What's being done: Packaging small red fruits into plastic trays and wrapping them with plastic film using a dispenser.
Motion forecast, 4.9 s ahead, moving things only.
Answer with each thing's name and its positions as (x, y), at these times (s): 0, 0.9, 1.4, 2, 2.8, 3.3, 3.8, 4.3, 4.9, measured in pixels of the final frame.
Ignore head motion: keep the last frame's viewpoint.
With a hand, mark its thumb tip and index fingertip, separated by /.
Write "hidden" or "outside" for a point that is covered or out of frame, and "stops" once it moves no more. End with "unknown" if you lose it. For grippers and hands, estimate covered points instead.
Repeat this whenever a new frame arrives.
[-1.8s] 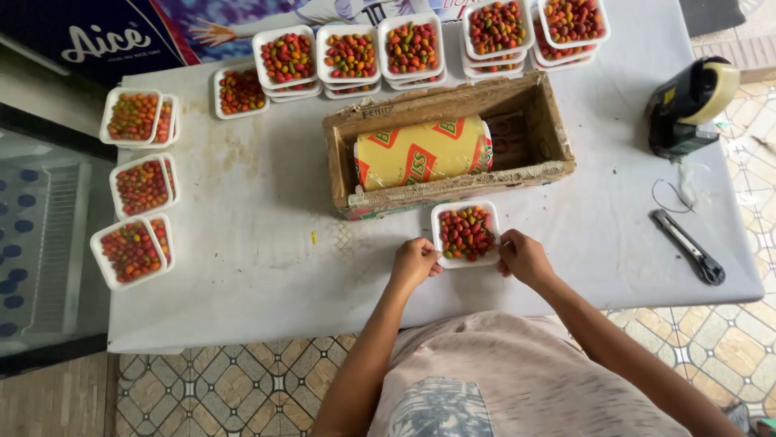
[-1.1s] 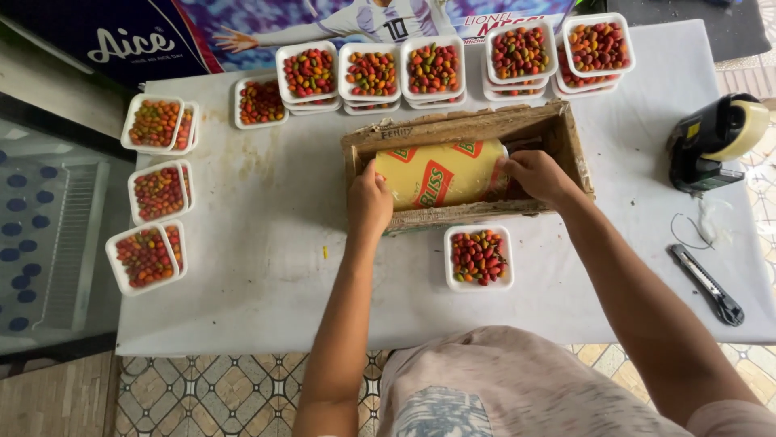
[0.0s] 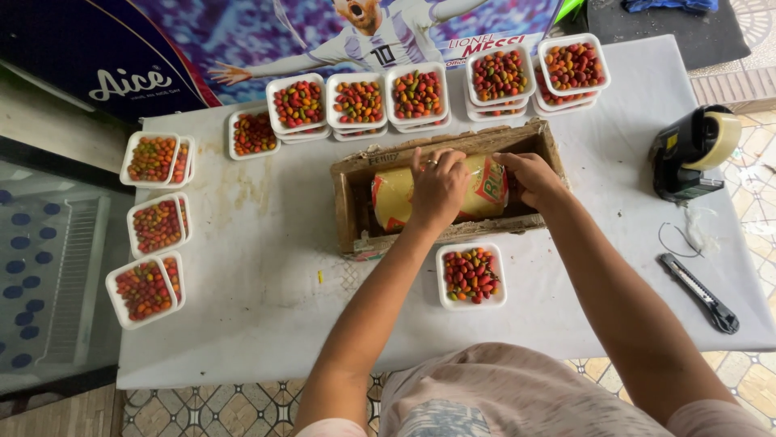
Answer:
yellow roll of cling film: (439, 192) (439, 198) (445, 195) (441, 200) (442, 209) (442, 201) stops
left hand: (468, 174)/(462, 173) (469, 166)/(466, 164) (406, 187)/(402, 186) (388, 172)/(390, 166) (342, 177)/(366, 176) outside/(387, 397) (442, 171)/(463, 152) (420, 181)/(424, 185) (412, 193)/(411, 190)
right hand: (491, 150)/(492, 163) (469, 169)/(463, 164) (465, 152)/(460, 152) (483, 157)/(473, 154) (482, 155)/(473, 160) (484, 160)/(472, 169) (480, 160)/(473, 162) stops

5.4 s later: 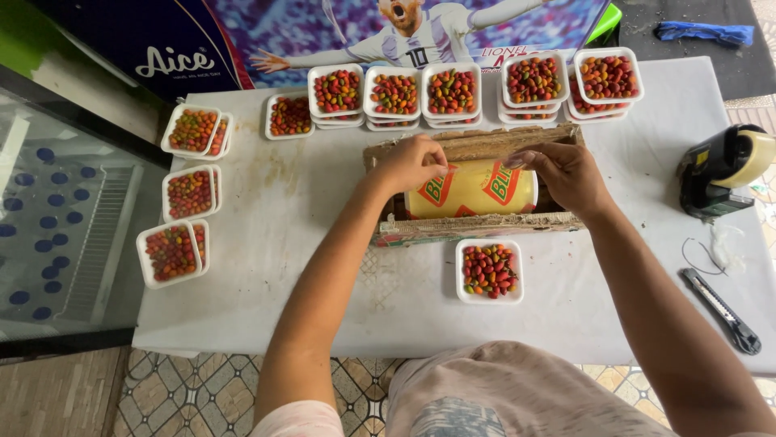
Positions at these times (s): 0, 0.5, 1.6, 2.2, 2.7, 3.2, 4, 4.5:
left hand: (444, 173)/(441, 168) (436, 140)/(436, 144) (482, 145)/(477, 145) (453, 172)/(455, 143) (466, 177)/(451, 136) (436, 126)/(444, 134) (506, 126)/(517, 133) (501, 115)/(487, 122)
right hand: (519, 149)/(510, 150) (529, 144)/(517, 145) (539, 138)/(525, 143) (536, 125)/(522, 129) (541, 128)/(525, 134) (554, 127)/(536, 129) (531, 113)/(529, 94) (516, 286)/(516, 283)

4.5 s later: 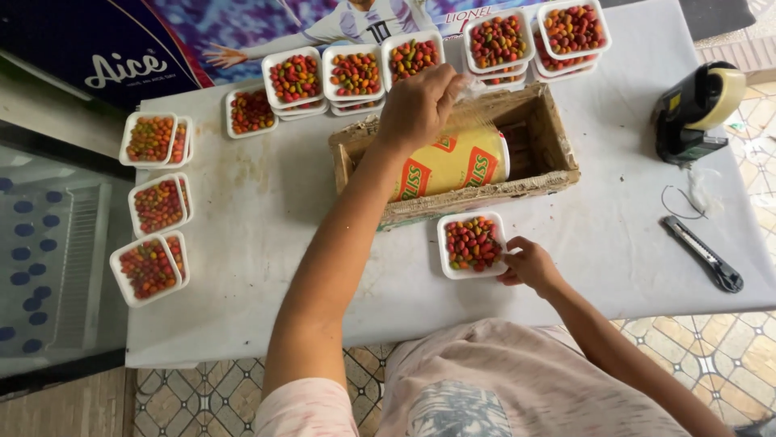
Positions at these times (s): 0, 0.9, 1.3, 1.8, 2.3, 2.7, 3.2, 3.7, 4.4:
white foam tray of small red fruits: (472, 244) (469, 208) (443, 186) (444, 185) (444, 181) (444, 175) stops
left hand: (460, 82)/(447, 92) (478, 94)/(456, 118) (482, 98)/(472, 121) (490, 100)/(484, 117) (498, 111)/(491, 125) (501, 152)/(498, 155) (504, 227)/(503, 222) (486, 260)/(479, 262) (463, 245)/(470, 235)
right hand: (502, 256)/(503, 253) (512, 218)/(512, 219) (482, 196)/(480, 191) (483, 192)/(479, 181) (482, 185)/(477, 172) (482, 172)/(479, 162) (487, 172)/(478, 163) (482, 170)/(474, 161) (487, 160)/(472, 173)

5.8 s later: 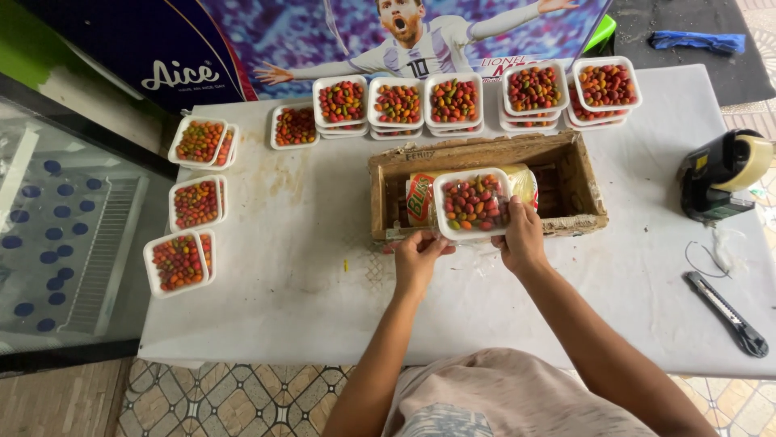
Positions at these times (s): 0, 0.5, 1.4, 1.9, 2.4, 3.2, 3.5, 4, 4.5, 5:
white foam tray of small red fruits: (473, 204) (471, 200) (472, 202) (473, 203) (471, 203) (475, 206) (476, 207) (475, 226) (476, 244) (477, 276)
left hand: (447, 241)/(443, 237) (442, 226)/(446, 228) (435, 193)/(437, 194) (436, 194)/(437, 194) (436, 195)/(438, 195) (448, 197)/(453, 201) (438, 198)/(444, 202) (441, 221)/(442, 225) (455, 222)/(455, 231) (466, 275)/(460, 263)
right hand: (519, 197)/(504, 208) (519, 197)/(503, 207) (513, 193)/(496, 204) (507, 240)/(486, 264) (485, 237)/(469, 246) (499, 209)/(494, 212) (516, 200)/(497, 204) (507, 200)/(489, 211) (511, 231)/(491, 234) (596, 264)/(601, 252)

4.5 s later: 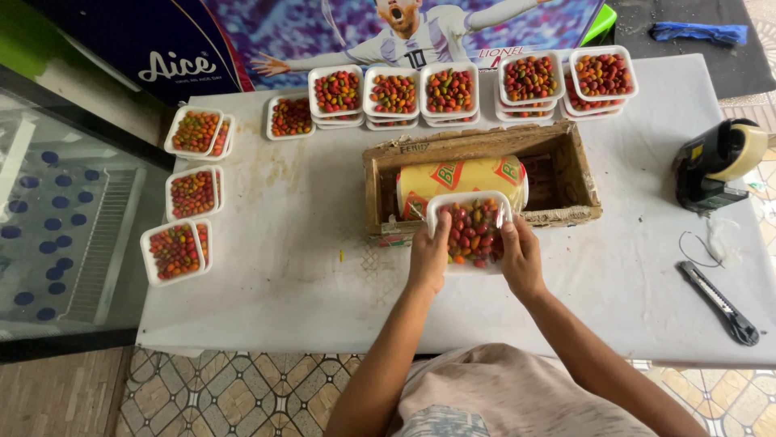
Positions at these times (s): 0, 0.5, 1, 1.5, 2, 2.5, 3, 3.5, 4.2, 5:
white foam tray of small red fruits: (470, 232) (471, 263) (475, 278) (472, 281) (473, 281) (470, 281) (465, 287) (493, 325) (516, 300) (531, 296)
black utility knife: (719, 302) (719, 302) (718, 293) (644, 242) (467, 232) (471, 222) (594, 220) (658, 243) (649, 274) (632, 265)
left hand: (450, 210)/(450, 219) (460, 262)/(455, 251) (465, 280)/(458, 269) (464, 280)/(455, 263) (462, 273)/(455, 268) (460, 274)/(455, 269) (453, 285)/(450, 277) (481, 318)/(473, 306) (502, 285)/(496, 274) (521, 280)/(509, 271)
right hand: (505, 218)/(485, 221) (592, 253)/(597, 242) (719, 308)/(731, 296) (647, 269)/(636, 247) (489, 234)/(490, 224) (497, 224)/(493, 212) (618, 230)/(616, 214) (676, 254)/(675, 285) (663, 282)/(648, 283) (577, 277)/(541, 275)

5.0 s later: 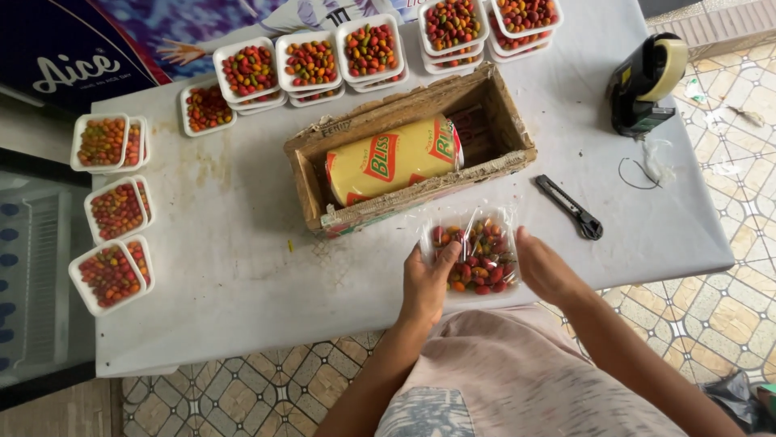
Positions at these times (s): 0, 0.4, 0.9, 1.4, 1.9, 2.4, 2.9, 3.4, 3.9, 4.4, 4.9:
white foam tray of small red fruits: (473, 256) (478, 283) (472, 297) (470, 300) (470, 302) (477, 307) (478, 308) (475, 302) (478, 304) stops
left hand: (460, 243)/(450, 234) (472, 270)/(458, 258) (429, 253)/(451, 260) (385, 231)/(403, 253) (433, 246)/(435, 258) (465, 275)/(461, 262) (472, 296)/(483, 291) (466, 257)/(449, 288) (464, 257)/(449, 291) (457, 258)/(444, 293) (458, 262)/(444, 278)
right hand: (519, 227)/(487, 231) (508, 202)/(478, 213) (495, 220)/(474, 245) (493, 224)/(472, 251) (494, 225)/(472, 251) (495, 227)/(476, 255) (490, 231)/(483, 264) (492, 220)/(490, 259) (494, 223)/(500, 250) (472, 241)/(481, 262) (481, 245)/(482, 259)

